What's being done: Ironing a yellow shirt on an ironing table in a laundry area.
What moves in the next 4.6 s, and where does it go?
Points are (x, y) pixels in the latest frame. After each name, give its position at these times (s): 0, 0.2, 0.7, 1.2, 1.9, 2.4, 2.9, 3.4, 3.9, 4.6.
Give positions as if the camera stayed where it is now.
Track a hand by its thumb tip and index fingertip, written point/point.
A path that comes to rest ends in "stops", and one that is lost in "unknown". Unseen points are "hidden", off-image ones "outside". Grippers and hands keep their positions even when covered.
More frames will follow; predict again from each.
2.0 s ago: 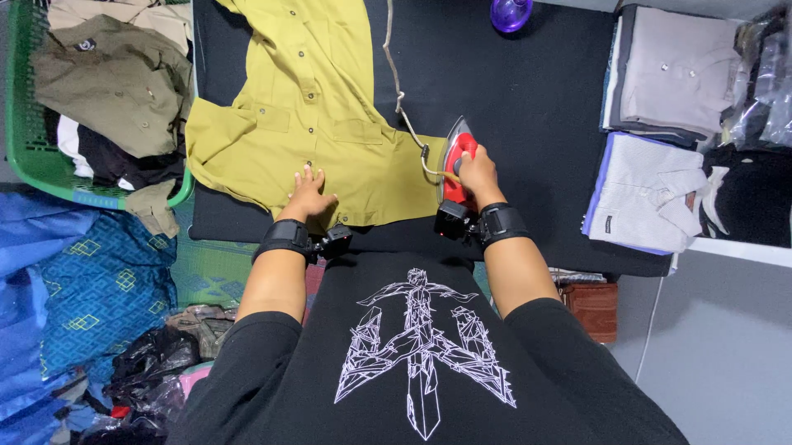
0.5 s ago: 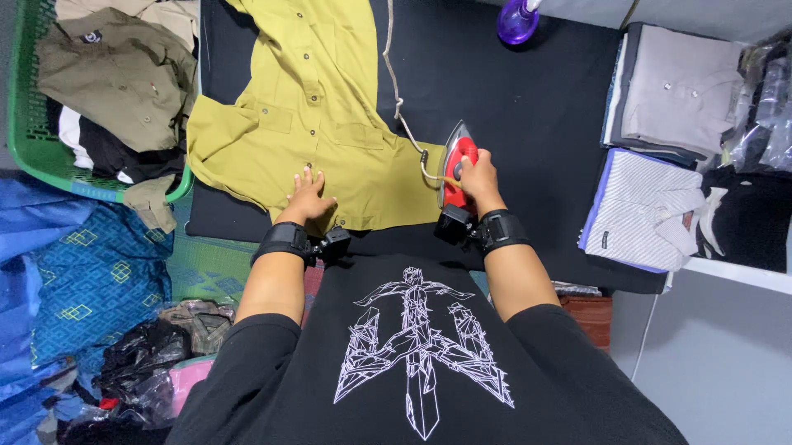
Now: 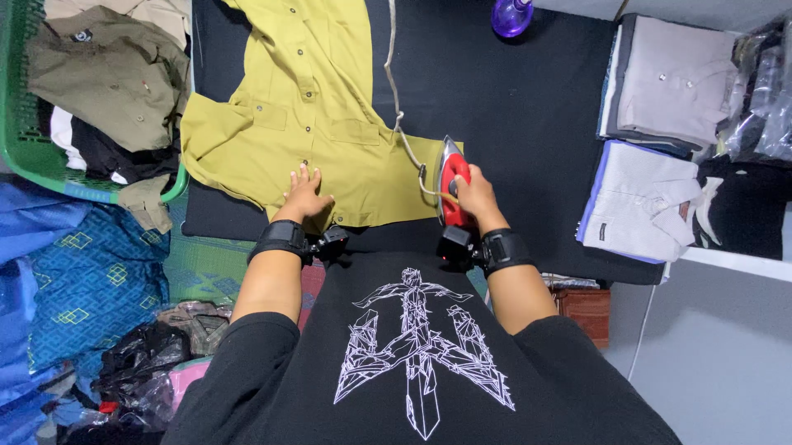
red clothes iron: (452, 182) (453, 196) (454, 180) (459, 176) (452, 201) (441, 162) (437, 189) (428, 186) (418, 169) (437, 191)
right hand: (459, 175)/(467, 163) (458, 190)/(466, 179) (459, 173)/(464, 171) (466, 170)/(473, 168) (455, 196)/(456, 191) (445, 155)/(449, 153) (442, 182)/(443, 182) (434, 179)/(431, 178) (424, 161)/(422, 157) (445, 186)/(442, 184)

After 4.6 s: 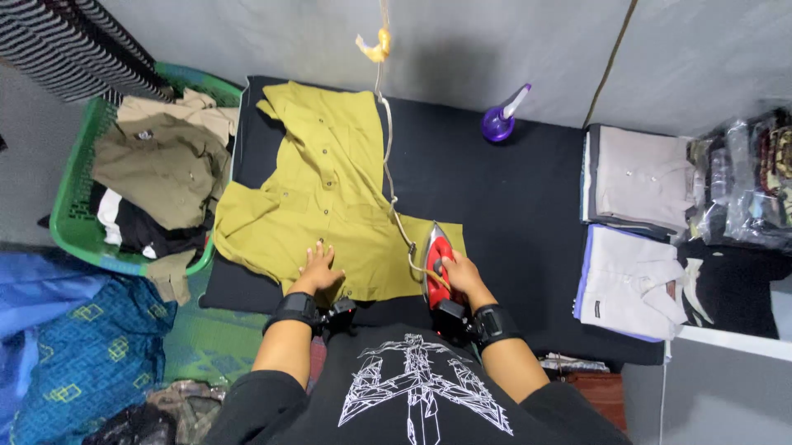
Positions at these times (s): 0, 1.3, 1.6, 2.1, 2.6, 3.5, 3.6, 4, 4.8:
red clothes iron: (437, 263) (448, 277) (449, 278) (438, 264) (424, 276) (423, 275) (423, 272) (430, 244) (431, 236)
right hand: (444, 258)/(441, 258) (452, 273)/(449, 264) (452, 274)/(450, 265) (442, 259)/(438, 258) (428, 272)/(430, 270) (423, 274)/(428, 276) (423, 272)/(426, 273) (433, 241)/(436, 231) (436, 231)/(440, 223)

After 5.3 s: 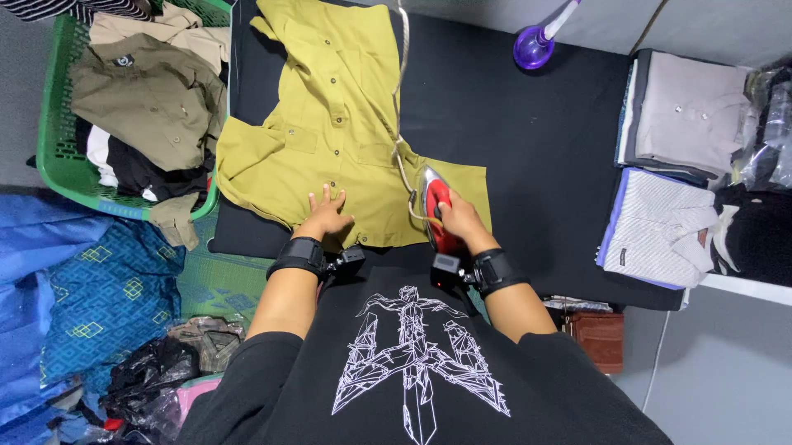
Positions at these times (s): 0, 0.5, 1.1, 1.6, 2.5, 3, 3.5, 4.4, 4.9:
red clothes iron: (436, 206) (437, 186) (474, 203) (472, 232) (470, 192) (466, 222) (466, 194) (448, 230) (452, 184)
right hand: (441, 201)/(443, 190) (442, 181)/(444, 170) (483, 196)/(491, 190) (480, 229)/(482, 219) (479, 186)/(483, 182) (473, 217)/(478, 208) (473, 189)/(476, 183) (452, 228)/(453, 223) (459, 182)/(461, 176)

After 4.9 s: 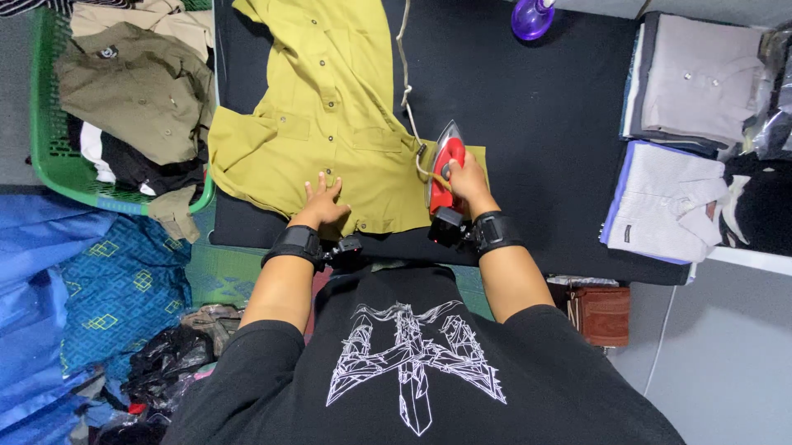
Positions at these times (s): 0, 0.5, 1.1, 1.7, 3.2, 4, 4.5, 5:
red clothes iron: (445, 163) (432, 189) (434, 170) (426, 211) (496, 154) (556, 82) (547, 90) (552, 98)
left hand: (350, 208)/(339, 178) (351, 208)/(340, 178) (352, 208)/(340, 178) (355, 207)/(343, 176) (398, 177)/(405, 145) (378, 194)/(392, 161) (360, 190)/(363, 180) (350, 198)/(345, 184)
right hand: (452, 161)/(455, 154) (435, 186)/(437, 181) (439, 165)/(443, 153) (426, 210)/(430, 206) (506, 145)/(505, 138) (512, 104)/(526, 97) (509, 111)/(519, 106) (479, 169)/(486, 161)

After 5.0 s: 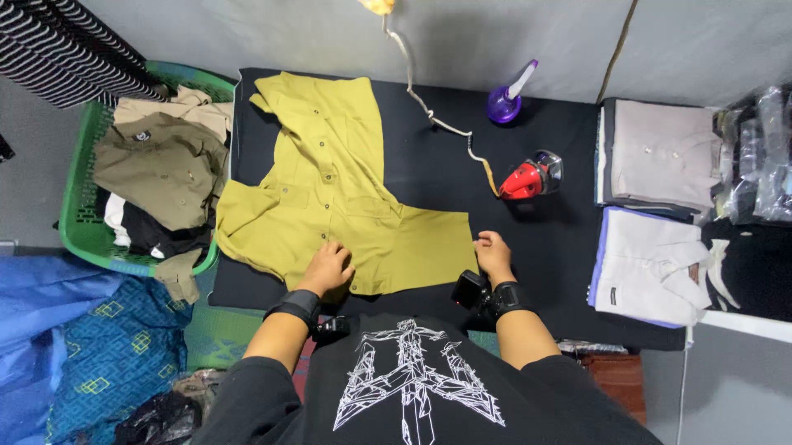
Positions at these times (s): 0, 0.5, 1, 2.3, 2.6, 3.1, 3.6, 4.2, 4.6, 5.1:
yellow button-up shirt: (328, 198) (328, 198) (328, 198) (148, 258) (241, 210) (328, 213) (319, 209) stops
left hand: (352, 267)/(348, 254) (357, 296)/(358, 267) (353, 287)/(358, 279) (112, 213)/(93, 207) (310, 152)/(320, 128) (368, 267)/(368, 251) (385, 258)/(398, 230) (387, 241)/(385, 237) stops
right hand: (476, 239)/(483, 232) (458, 287)/(464, 263) (462, 284)/(463, 274) (376, 268)/(363, 260) (459, 233)/(456, 228) (444, 242)/(448, 240) (445, 250)/(464, 235) (462, 233)/(463, 236) (455, 233)/(457, 237) (443, 247)/(444, 239)

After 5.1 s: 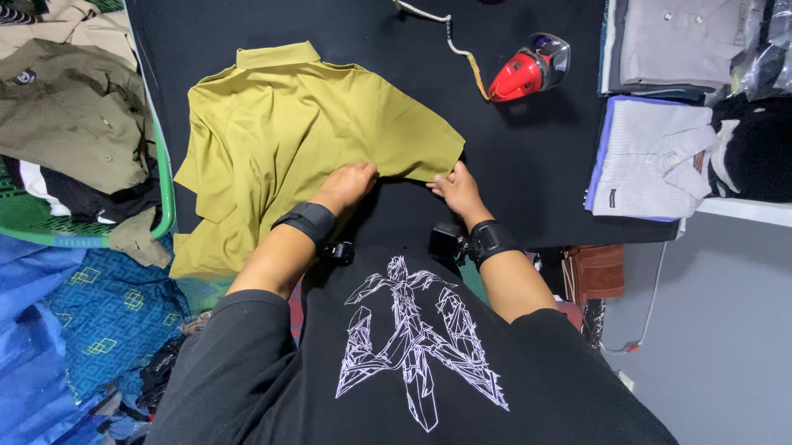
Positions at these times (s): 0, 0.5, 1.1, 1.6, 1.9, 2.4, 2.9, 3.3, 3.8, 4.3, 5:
left hand: (373, 180)/(371, 173) (363, 186)/(367, 182) (365, 197)/(370, 179) (358, 196)/(361, 185) (386, 181)/(379, 166) (366, 123)/(370, 90) (371, 188)/(388, 171) (370, 183)/(379, 175) (380, 187)/(382, 173) (372, 112)/(389, 90) (386, 183)/(398, 158)
right hand: (439, 174)/(440, 163) (432, 186)/(439, 181) (426, 189)/(464, 150) (439, 195)/(426, 183) (435, 170)/(437, 156) (431, 200)/(455, 137) (422, 205)/(427, 146) (426, 194)/(425, 189) (428, 163)/(425, 148) (450, 149)/(452, 149) (446, 158)/(476, 136)

